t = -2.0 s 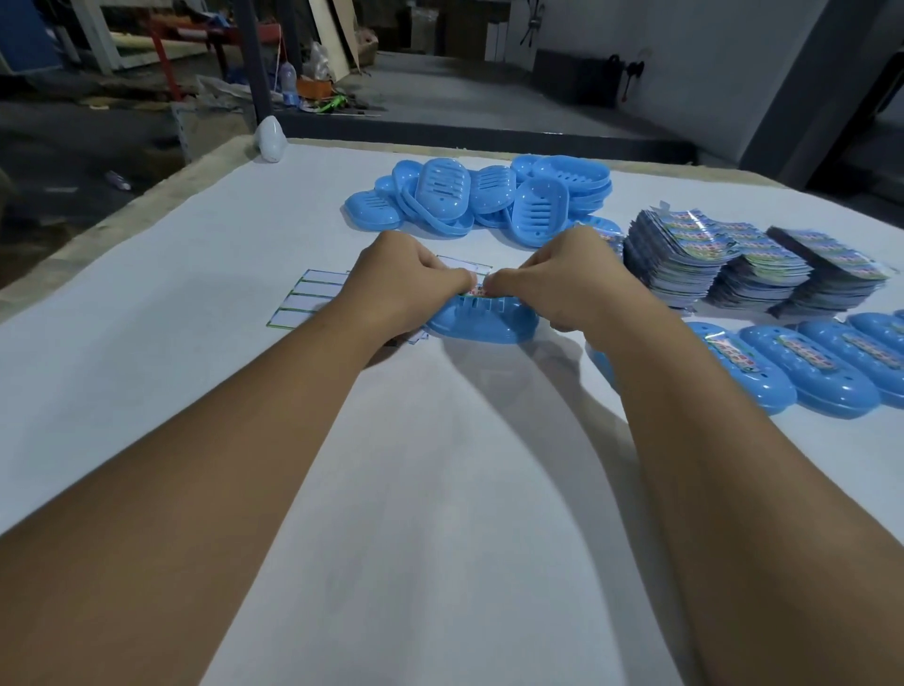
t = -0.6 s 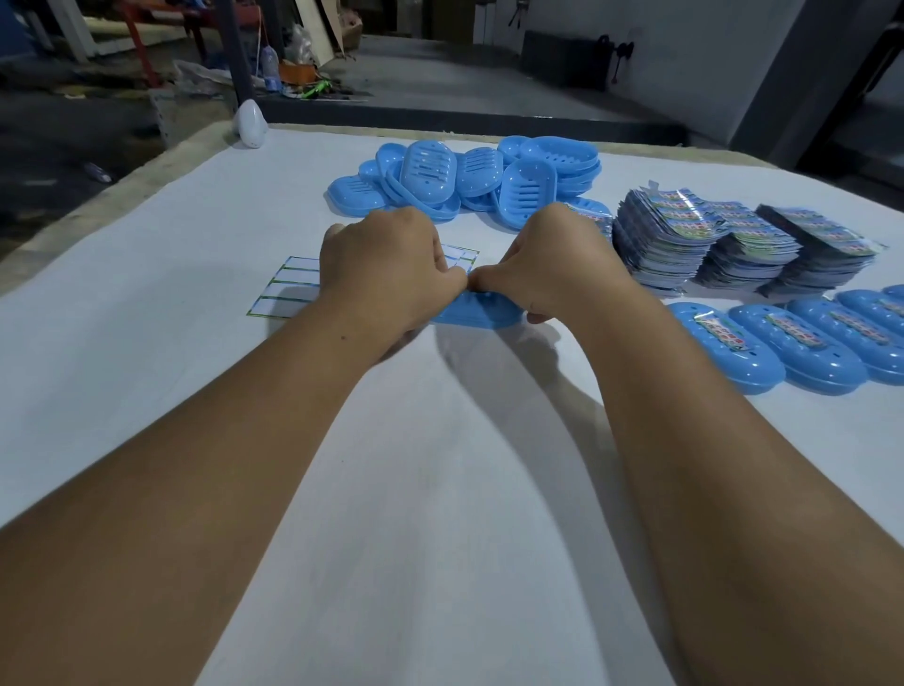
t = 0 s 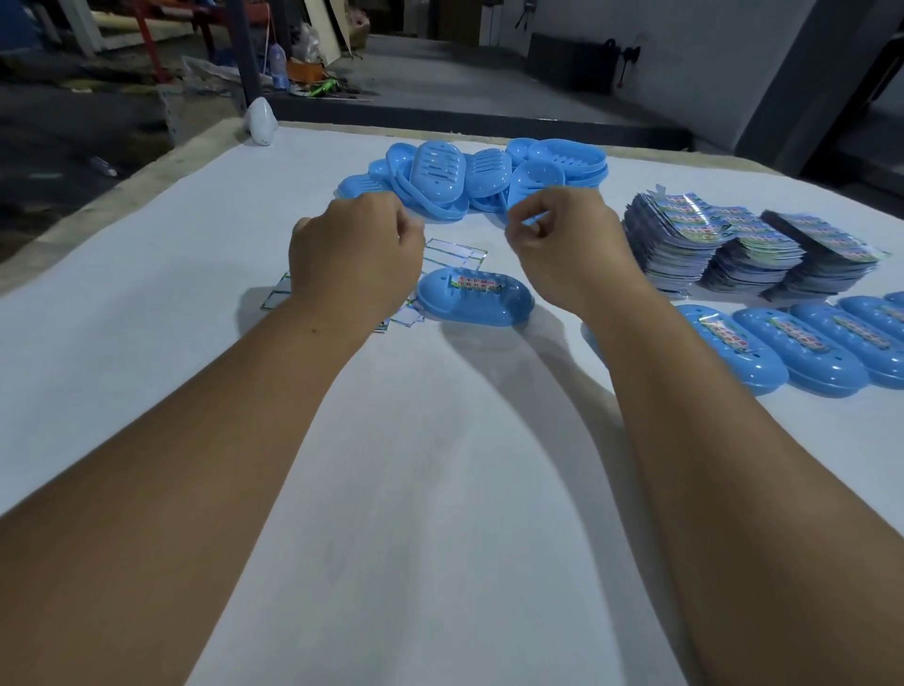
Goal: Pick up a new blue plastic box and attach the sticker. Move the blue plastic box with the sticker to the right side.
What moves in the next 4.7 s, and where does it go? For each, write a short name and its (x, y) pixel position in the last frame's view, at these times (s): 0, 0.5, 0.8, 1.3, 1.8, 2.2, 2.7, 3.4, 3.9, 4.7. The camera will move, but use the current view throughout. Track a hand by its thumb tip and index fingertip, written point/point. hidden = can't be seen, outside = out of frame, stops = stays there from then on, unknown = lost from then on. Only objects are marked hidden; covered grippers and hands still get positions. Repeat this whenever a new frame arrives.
blue plastic soap box: (475, 297) (479, 280) (538, 317) (568, 332) (601, 320) (615, 324) (636, 330) stops
blue plastic soap box: (362, 188) (362, 188) (362, 188) (362, 188) (362, 188) (362, 188) (362, 188) (371, 194) (406, 199) (464, 309)
colourful sticker label: (475, 284) (489, 272) hidden hidden hidden hidden (626, 325) stops
left hand: (406, 208)/(392, 232) (402, 236)/(374, 216) (411, 241)/(374, 201) (417, 251)/(385, 216) (408, 246)/(391, 246) (374, 243)/(367, 246) (383, 241)/(363, 238) (405, 216)/(347, 195) (414, 222)/(379, 186) (416, 282)/(432, 235)
right hand: (517, 224)/(507, 221) (448, 295)/(461, 228) (506, 317)/(540, 287) (545, 334)/(574, 310) (562, 319)/(592, 297) (474, 268)/(481, 255) (450, 278)/(455, 276) (450, 277)/(453, 275) (472, 237)/(481, 219) (471, 257)/(475, 250)

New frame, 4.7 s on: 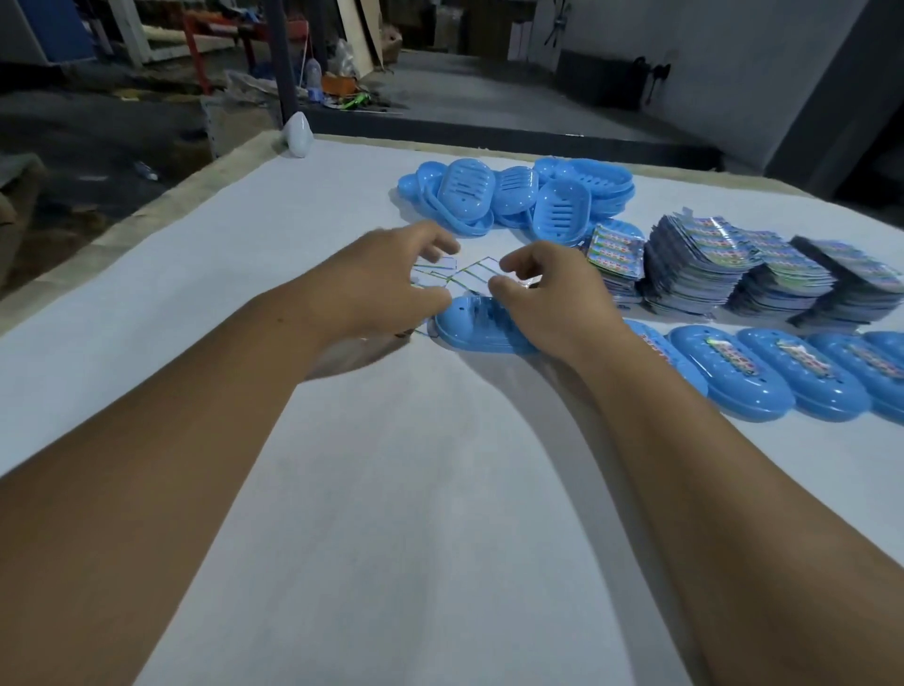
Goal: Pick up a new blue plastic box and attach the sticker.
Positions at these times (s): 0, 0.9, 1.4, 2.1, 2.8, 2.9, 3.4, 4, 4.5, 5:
sticker backing sheet: hidden (414, 243) (472, 239) (471, 237) (471, 239) (472, 241) (458, 234) (417, 248) (390, 262) hidden
colourful sticker label: hidden (409, 259) (466, 254) (467, 256) (471, 257) (472, 256) (482, 250) (497, 259) (497, 248) (477, 263)
colourful sticker label: hidden (397, 279) (459, 279) (461, 283) (465, 284) (467, 283) (457, 274) (413, 275) (381, 289) hidden
left hand: (443, 296)/(459, 252) (401, 225)/(397, 231) (432, 231)/(435, 214) (454, 244)/(442, 215) (452, 246)/(423, 234) (450, 245)/(423, 232) (421, 234)/(404, 227) (389, 228)/(378, 237) (344, 249)/(356, 246) (440, 246)/(429, 263)
right hand: (497, 273)/(501, 267) (471, 271)/(480, 264) (492, 239)/(490, 224) (466, 244)/(474, 272) (477, 255)/(472, 277) (478, 255)/(474, 279) (489, 252)/(486, 282) (496, 255)/(489, 276) (512, 246)/(508, 266) (487, 261)/(493, 286)

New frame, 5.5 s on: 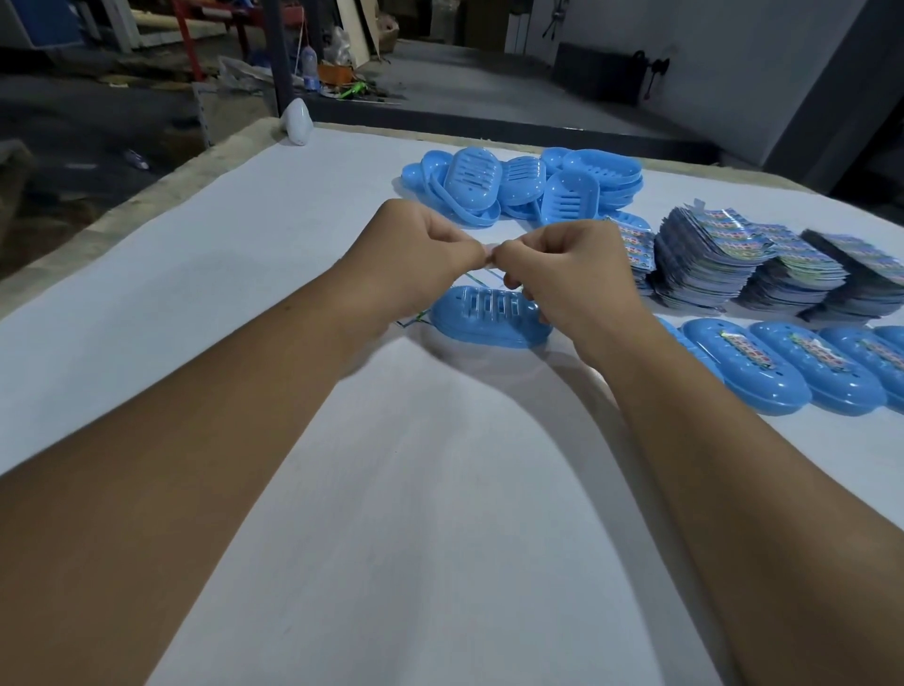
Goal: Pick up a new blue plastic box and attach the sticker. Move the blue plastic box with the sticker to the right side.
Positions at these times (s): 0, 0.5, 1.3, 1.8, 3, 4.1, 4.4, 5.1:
blue plastic soap box: (489, 317) (489, 317) (489, 317) (493, 321) (494, 323) (477, 316) (486, 307) (558, 334)
colourful sticker label: (490, 256) (494, 249) (497, 271) (495, 298) (495, 300) (478, 300) (492, 299) hidden
left hand: (492, 246)/(485, 266) (483, 232)/(468, 251) (484, 255)/(465, 276) (480, 285)/(441, 302) (485, 291)/(448, 300) (447, 223)/(437, 234) (461, 234)/(442, 243) (461, 250)/(438, 265)
right hand: (497, 250)/(499, 270) (512, 241)/(512, 273) (510, 258)/(530, 291) (508, 291)/(544, 298) (499, 296)/(535, 307) (479, 306)/(471, 251) (457, 331)/(468, 269) (540, 336)/(575, 307)

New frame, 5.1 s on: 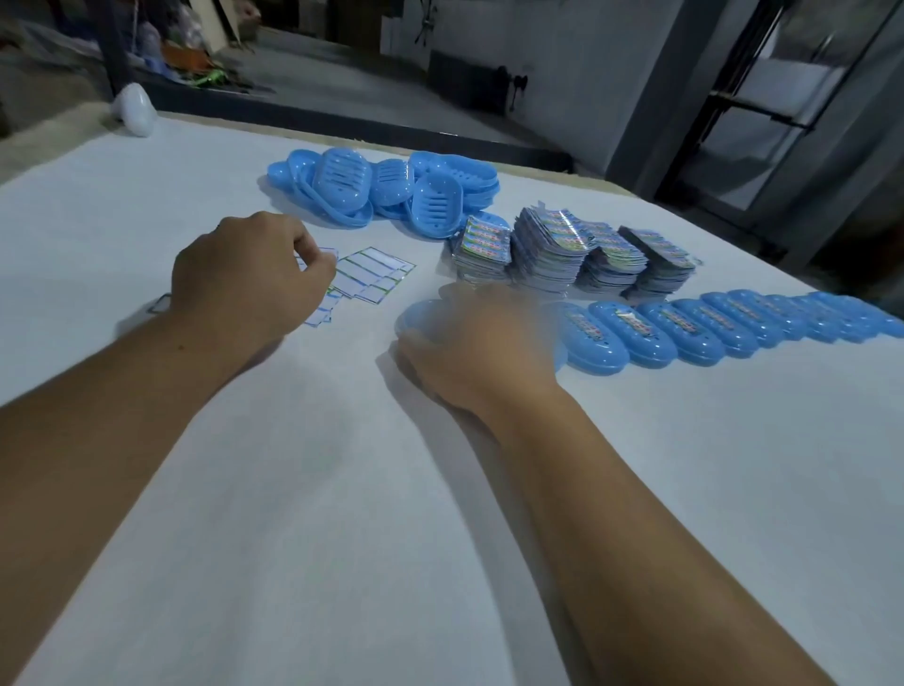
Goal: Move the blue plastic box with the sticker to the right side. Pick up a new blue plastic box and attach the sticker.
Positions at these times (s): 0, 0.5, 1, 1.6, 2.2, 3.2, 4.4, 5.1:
blue plastic soap box: (429, 322) (487, 320) (527, 325) stops
blue plastic soap box: (343, 178) (343, 178) (343, 178) (343, 178) (350, 177) (344, 219) (350, 293) (358, 297)
sticker backing sheet: hidden hidden hidden hidden hidden hidden (252, 292) (320, 209)
colourful sticker label: hidden hidden hidden hidden hidden hidden (239, 318) (341, 256)
left hand: (329, 248)/(308, 263) (335, 254)/(318, 268) (329, 253)/(313, 266) (301, 230)/(305, 240) (341, 207)/(338, 200) (281, 221)/(310, 215) (274, 292)/(227, 247) (304, 213)/(295, 211)
right hand: (411, 325)/(444, 297) (477, 321)/(497, 287) (450, 291)/(459, 266) (342, 280)/(357, 277) (353, 254)/(356, 234) (325, 255)/(365, 191) (340, 307)/(340, 261) (353, 243)/(365, 208)

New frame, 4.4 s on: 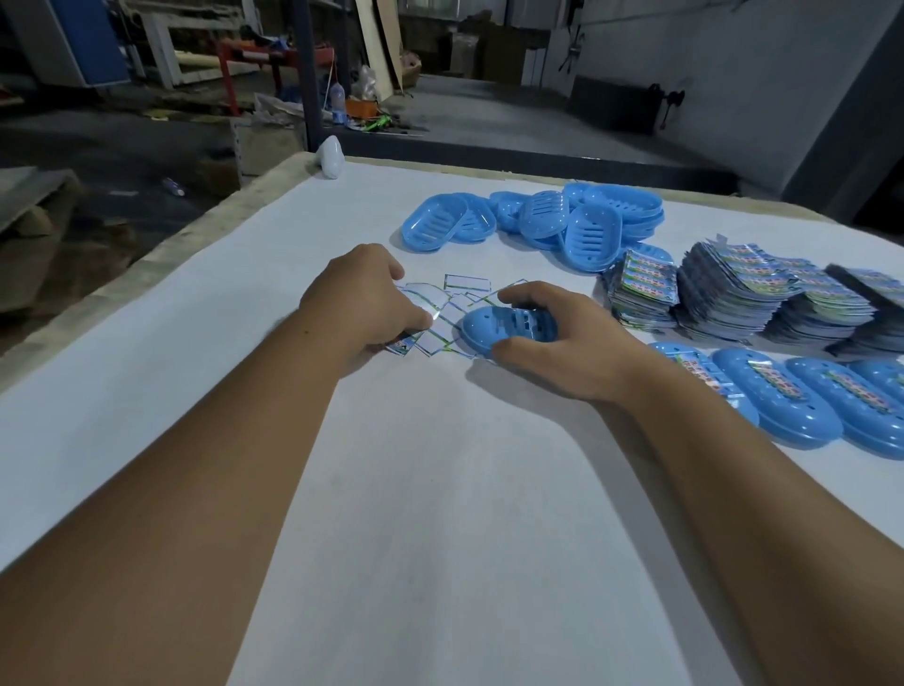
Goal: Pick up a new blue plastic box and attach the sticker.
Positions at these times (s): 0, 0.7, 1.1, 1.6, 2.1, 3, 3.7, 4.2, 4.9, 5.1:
sticker backing sheet: (415, 320) (488, 247) (513, 235) (495, 243) (500, 245) (469, 268) (429, 305) hidden hidden hidden
colourful sticker label: (403, 342) (502, 292) (517, 275) (501, 284) (508, 289) (544, 286) (532, 279) (518, 290) (515, 278) (517, 282)
left hand: (435, 321)/(399, 278) (474, 251)/(467, 249) (492, 283)/(482, 248) (504, 282)/(484, 257) (510, 286)/(486, 261) (428, 280)/(436, 264) (400, 294)/(389, 287) (517, 279)/(522, 295) (503, 260)/(486, 288) (501, 262)/(488, 289)
right hand: (498, 342)/(497, 295) (515, 280)/(529, 245) (529, 264)/(548, 236) (504, 276)/(508, 295) (518, 278)/(509, 300) (553, 278)/(534, 302) (559, 274)/(549, 296) (530, 283)/(529, 308) (535, 273)/(538, 302) (539, 279)/(540, 305)

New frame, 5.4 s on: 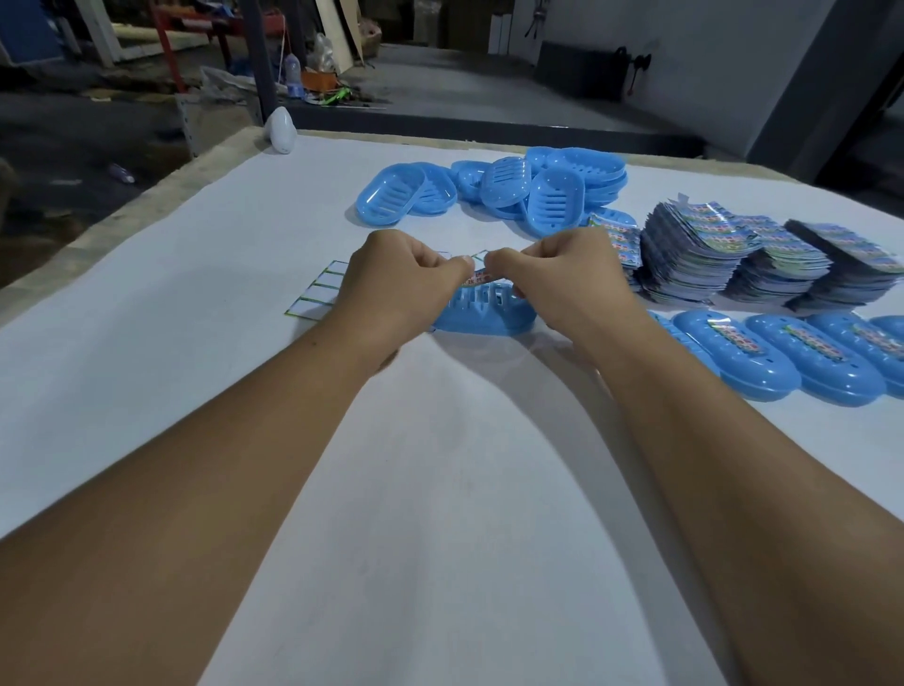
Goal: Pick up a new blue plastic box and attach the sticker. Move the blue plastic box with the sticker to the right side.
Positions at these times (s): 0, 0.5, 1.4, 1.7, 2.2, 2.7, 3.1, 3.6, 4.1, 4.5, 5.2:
blue plastic soap box: (482, 307) (483, 311) (479, 312) (481, 312) (482, 313) (470, 304) (521, 305) (562, 337) (653, 332) (664, 340) (682, 352)
colourful sticker label: (480, 274) (480, 287) (478, 292) (479, 290) (478, 292) (475, 293) hidden hidden hidden hidden (682, 342)
left hand: (467, 257)/(451, 287) (471, 272)/(441, 299) (463, 278)/(444, 302) (464, 278)/(442, 297) (472, 272)/(436, 267) (428, 217)/(413, 235) (438, 227)/(420, 238) (442, 238)/(427, 245) (446, 247)/(433, 255) (438, 250)/(426, 262) (381, 208)/(381, 217)
right hand: (493, 259)/(524, 293) (488, 280)/(520, 297) (492, 281)/(511, 304) (484, 281)/(507, 300) (482, 278)/(516, 307) (453, 323)/(458, 263) (496, 317)/(520, 267) (546, 340)/(575, 312) (640, 336)/(657, 305) (560, 293)/(567, 274) (472, 275)/(476, 285)

